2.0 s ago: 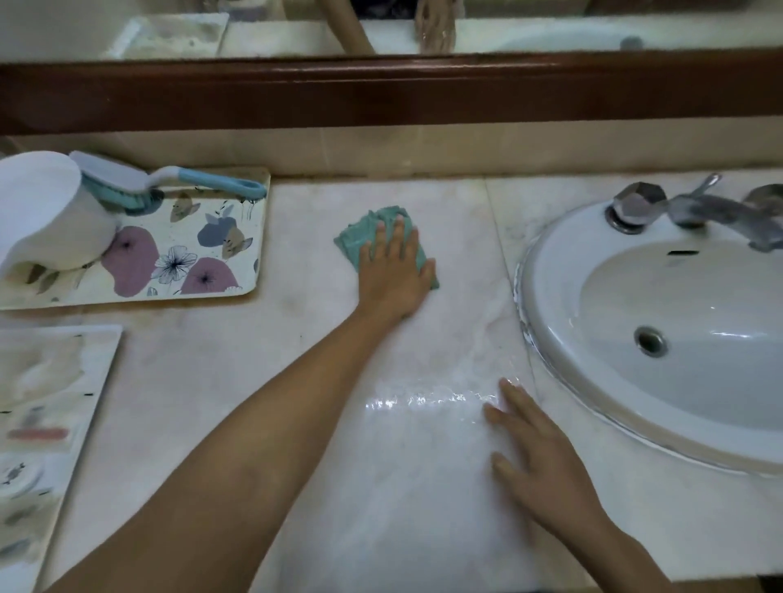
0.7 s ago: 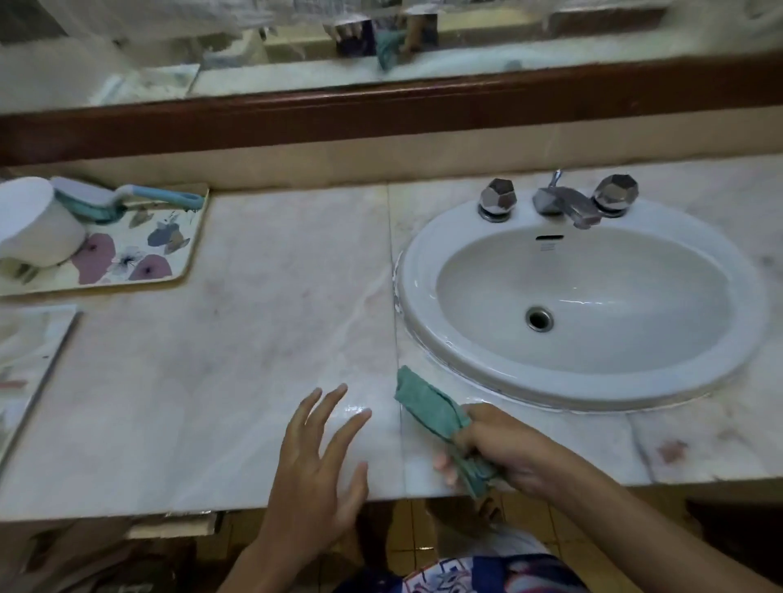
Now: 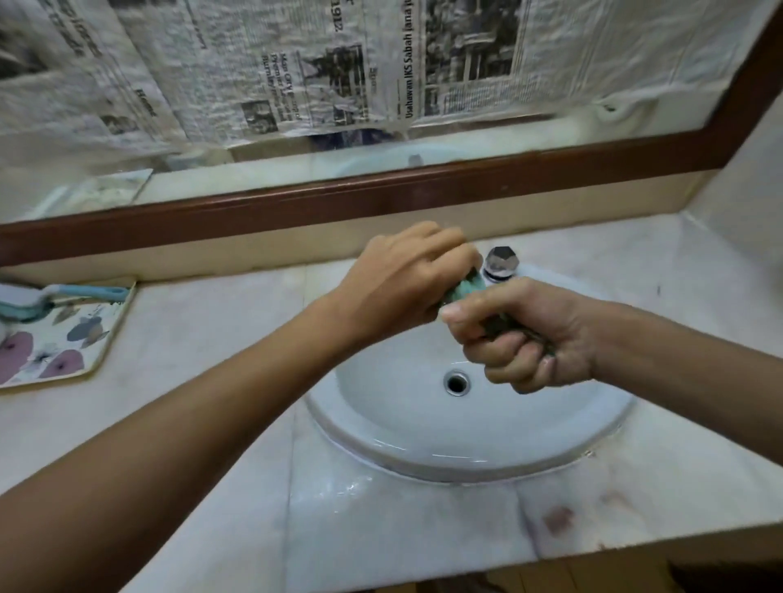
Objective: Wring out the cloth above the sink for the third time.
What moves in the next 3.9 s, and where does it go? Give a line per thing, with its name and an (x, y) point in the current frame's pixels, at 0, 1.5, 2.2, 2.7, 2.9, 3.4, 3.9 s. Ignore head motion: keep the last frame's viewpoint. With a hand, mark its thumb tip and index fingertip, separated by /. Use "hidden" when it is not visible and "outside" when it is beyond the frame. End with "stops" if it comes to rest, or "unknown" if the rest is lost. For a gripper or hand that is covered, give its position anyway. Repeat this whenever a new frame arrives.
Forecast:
green cloth: (475, 296) (461, 363) (375, 422) (363, 417) (392, 377) (410, 386) (426, 393)
left hand: (454, 268)/(458, 267) (452, 375)/(444, 368) (356, 414)/(367, 397) (368, 317)/(353, 360) (395, 326)/(380, 334) (398, 337)/(400, 335) (391, 387)/(394, 387)
right hand: (445, 321)/(487, 329) (471, 373)/(476, 363) (371, 456)/(367, 432) (347, 438)/(368, 440) (384, 399)/(391, 394) (429, 370)/(425, 366) (416, 402)/(429, 407)

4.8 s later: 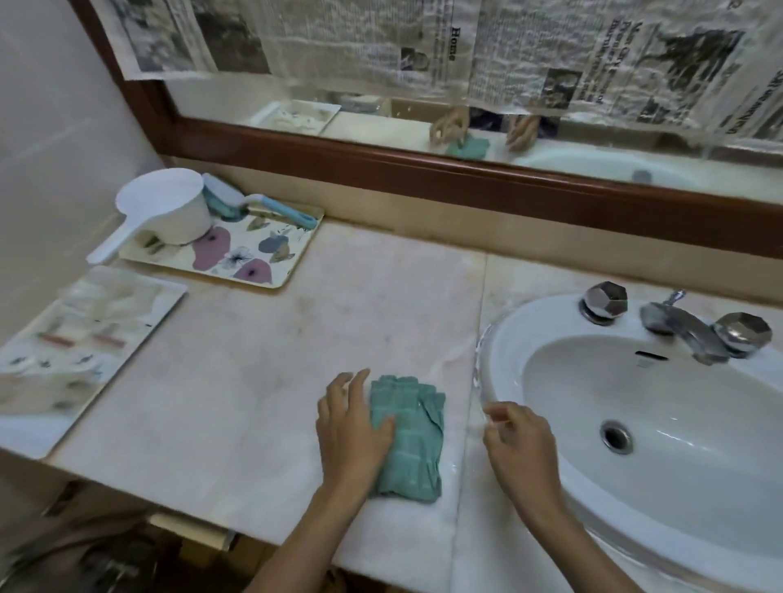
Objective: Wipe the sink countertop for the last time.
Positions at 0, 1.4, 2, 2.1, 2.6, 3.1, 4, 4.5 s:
green cloth: (407, 437) (443, 245) (375, 252) (368, 263) (199, 303) (140, 370) outside outside
left hand: (391, 413)/(369, 372) (439, 269)/(427, 250) (395, 277)/(382, 256) (397, 288)/(380, 266) (274, 333)/(258, 305) (219, 389)/(189, 366) (569, 539)/(540, 485) (605, 519)/(607, 484)
right hand: (491, 433)/(482, 415) (530, 411)/(546, 426) (532, 410)/(552, 424) (534, 410)/(554, 420) (408, 399)/(421, 380) (406, 414)/(418, 391) (612, 566)/(586, 529) outside/(609, 570)

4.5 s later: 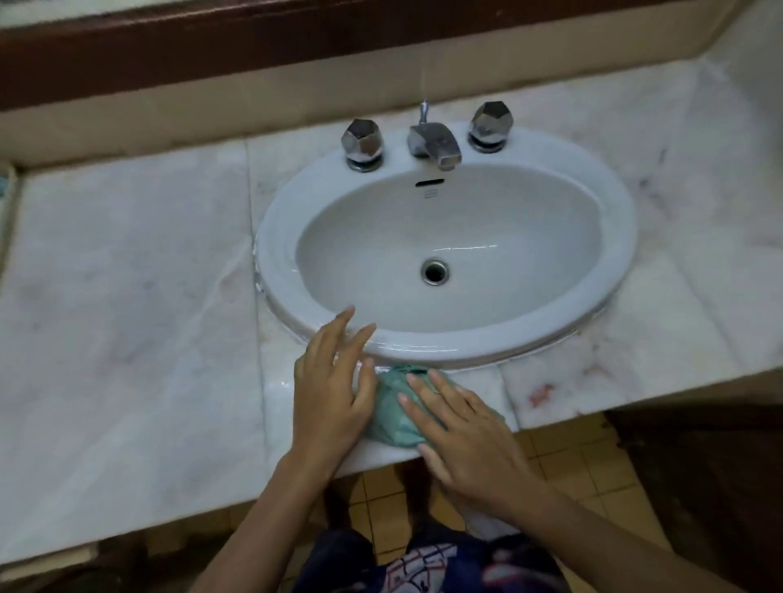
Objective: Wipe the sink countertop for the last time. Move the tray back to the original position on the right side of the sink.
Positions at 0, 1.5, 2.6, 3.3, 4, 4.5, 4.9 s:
green cloth: (416, 406) outside (35, 366) stops
white tray of toiletries: outside outside outside outside outside (513, 450) (720, 348)
left hand: (367, 358)/(373, 326) outside outside outside outside (374, 361)/(376, 355) (543, 289)/(550, 287)
right hand: (419, 443)/(406, 391) outside outside outside (229, 388)/(234, 365) (663, 462)/(663, 441) outside

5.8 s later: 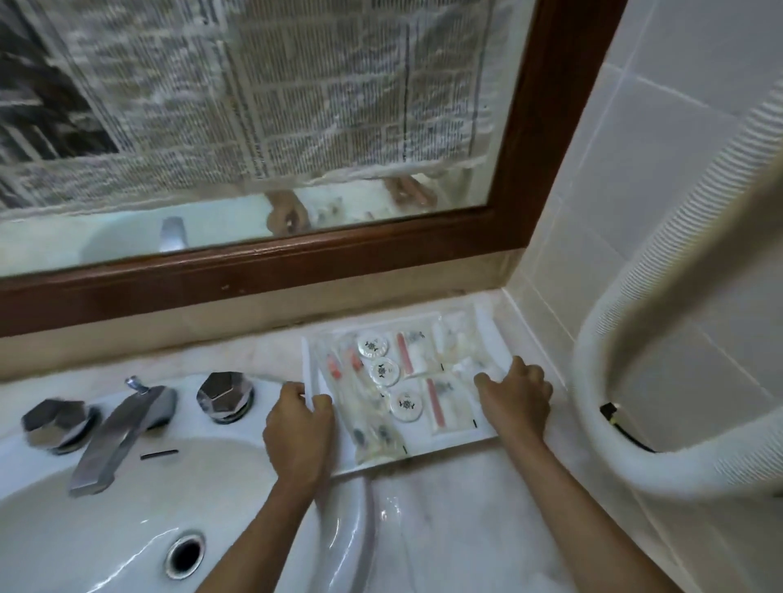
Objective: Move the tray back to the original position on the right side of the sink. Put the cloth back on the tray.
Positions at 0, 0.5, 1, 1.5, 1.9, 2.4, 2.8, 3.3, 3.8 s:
white tray of toiletries: (407, 385) (421, 345) (425, 345) (392, 390) hidden hidden hidden hidden hidden
left hand: (313, 396)/(309, 397) (337, 360)/(333, 364) (349, 380)/(334, 360) outside outside unknown
right hand: (484, 374)/(512, 364) (475, 330)/(506, 325) (463, 366)/(482, 340) outside/(283, 579) outside outside outside outside outside

